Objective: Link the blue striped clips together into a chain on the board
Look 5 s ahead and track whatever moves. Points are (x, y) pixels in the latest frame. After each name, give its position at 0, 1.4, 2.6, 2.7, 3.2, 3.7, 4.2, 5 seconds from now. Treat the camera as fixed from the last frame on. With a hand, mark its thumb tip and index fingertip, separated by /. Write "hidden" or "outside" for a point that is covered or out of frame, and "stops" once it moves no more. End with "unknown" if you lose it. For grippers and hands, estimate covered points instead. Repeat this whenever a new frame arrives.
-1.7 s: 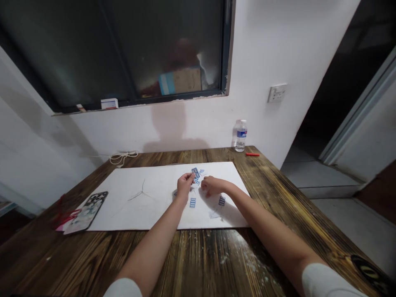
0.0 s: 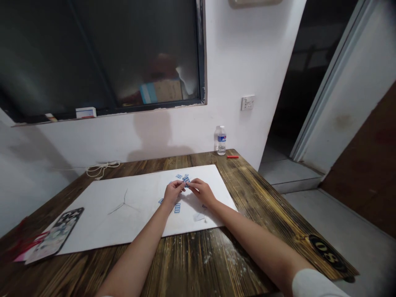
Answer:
blue striped clip: (205, 204) (205, 204) (205, 204) (205, 204) (206, 204) (206, 204) (199, 192) (191, 185)
left hand: (186, 183)/(185, 185) (189, 186)/(188, 189) (184, 183)/(182, 184) (184, 183)/(182, 184) (184, 184)/(182, 185) (185, 184)/(182, 185) (186, 185)/(182, 185) (190, 191)/(188, 192)
right hand: (190, 187)/(185, 184) (190, 188)/(192, 189) (202, 201)/(198, 196) (208, 206)/(201, 198) (209, 207)/(202, 202) (209, 207)/(205, 202) (200, 195)/(197, 195) (189, 191)/(192, 187)

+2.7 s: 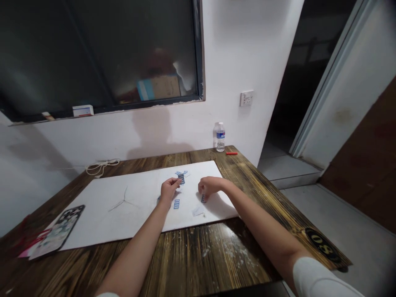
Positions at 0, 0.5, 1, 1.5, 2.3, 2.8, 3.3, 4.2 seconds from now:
stack of blue striped clips: (181, 179) (181, 179) (182, 180) (183, 181) (187, 185) (182, 180) stops
blue striped clip: (204, 199) (204, 200) (204, 200) (197, 189) (190, 182) hidden hidden hidden
clip with white backing: (197, 212) (197, 212) (197, 212) (197, 212) (197, 212) (197, 212) (197, 204) (190, 180)
left hand: (182, 180)/(180, 180) (183, 180)/(180, 182) (183, 181)/(180, 182) (184, 182)/(181, 182) (189, 187)/(186, 188) (183, 181)/(181, 182) stops
right hand: (206, 201)/(200, 195) (207, 203)/(200, 198) (208, 203)/(203, 198) (198, 191)/(195, 191) (187, 187)/(190, 184) (203, 215)/(196, 207) (199, 208)/(196, 204) (189, 182)/(189, 182)

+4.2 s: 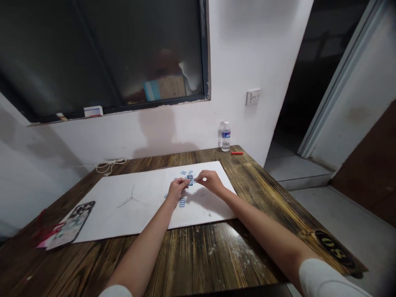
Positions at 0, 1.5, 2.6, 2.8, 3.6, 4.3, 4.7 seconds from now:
blue striped clip: hidden (199, 191) (196, 183) (196, 182) (196, 180) hidden hidden
right hand: (195, 181)/(194, 181) (200, 197)/(197, 190) (195, 181)/(194, 183) (197, 179)/(192, 180) (196, 180)/(196, 172) (197, 190)/(198, 186) (202, 197)/(199, 193)

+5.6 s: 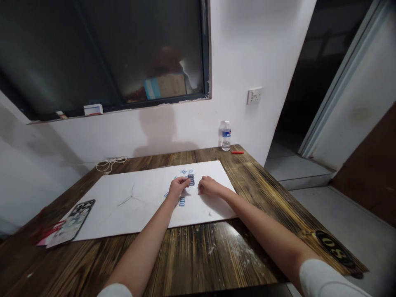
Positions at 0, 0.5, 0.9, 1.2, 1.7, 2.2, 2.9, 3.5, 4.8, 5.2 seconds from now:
stack of blue striped clips: (191, 180) (191, 179) (188, 178) (190, 179) (189, 179) (191, 180) (179, 173) (178, 173) (180, 173) (183, 176)
blue striped clip: (199, 192) (197, 189) (193, 186) (192, 176) (191, 177) hidden hidden hidden hidden hidden
left hand: (192, 180)/(189, 180) (191, 180)/(189, 181) (189, 178)/(187, 181) (190, 179)/(188, 181) (189, 179)/(188, 181) (192, 182)/(189, 184) (180, 175)/(178, 178) (179, 175)/(178, 177) (181, 175)/(179, 177) (184, 176)/(183, 178)
right hand: (200, 193)/(199, 191) (200, 192)/(197, 188) (192, 187)/(192, 188) (194, 178)/(192, 178) (192, 184)/(189, 178) (193, 180)/(190, 182) unknown

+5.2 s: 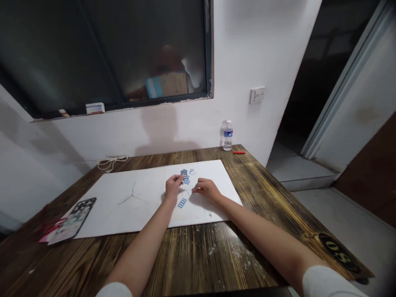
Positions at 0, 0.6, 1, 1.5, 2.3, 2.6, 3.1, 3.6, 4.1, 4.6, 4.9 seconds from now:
stack of blue striped clips: (184, 175) (190, 178) (192, 178) (185, 174) (185, 174) (186, 175) (193, 180) (192, 178) (183, 174) stops
blue striped clip: (191, 191) (193, 177) hidden hidden hidden hidden hidden hidden hidden hidden hidden
blue striped clip: hidden hidden hidden hidden (189, 190) (194, 184) (195, 178) hidden hidden hidden hidden
left hand: (185, 175)/(183, 177) (190, 178)/(188, 180) (192, 180)/(190, 181) (186, 175)/(184, 177) (186, 175)/(184, 177) (187, 176)/(185, 177) (195, 182)/(191, 182) (192, 179)/(189, 181) (183, 175)/(182, 176) stops
right hand: (192, 190)/(192, 191) (194, 183)/(191, 180) (195, 183)/(192, 183) (193, 190)/(189, 185) (194, 191)/(189, 191) (197, 184)/(194, 184) (196, 181)/(200, 184) (195, 180)/(196, 184) (191, 196)/(187, 190) stops

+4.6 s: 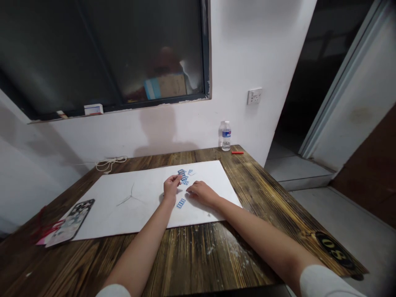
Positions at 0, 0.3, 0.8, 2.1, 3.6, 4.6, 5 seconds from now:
stack of blue striped clips: (182, 174) (182, 175) (182, 174) (192, 184) (183, 175) stops
blue striped clip: hidden (187, 195) (188, 193) (195, 181) hidden hidden hidden
left hand: (182, 176)/(181, 177) (182, 175)/(181, 177) (182, 175)/(181, 177) (194, 184)/(191, 185) (184, 176)/(182, 177) stops
right hand: (190, 195)/(186, 193) (190, 196)/(185, 193) (190, 196)/(188, 195) (194, 184)/(193, 180) (184, 208)/(184, 206) stops

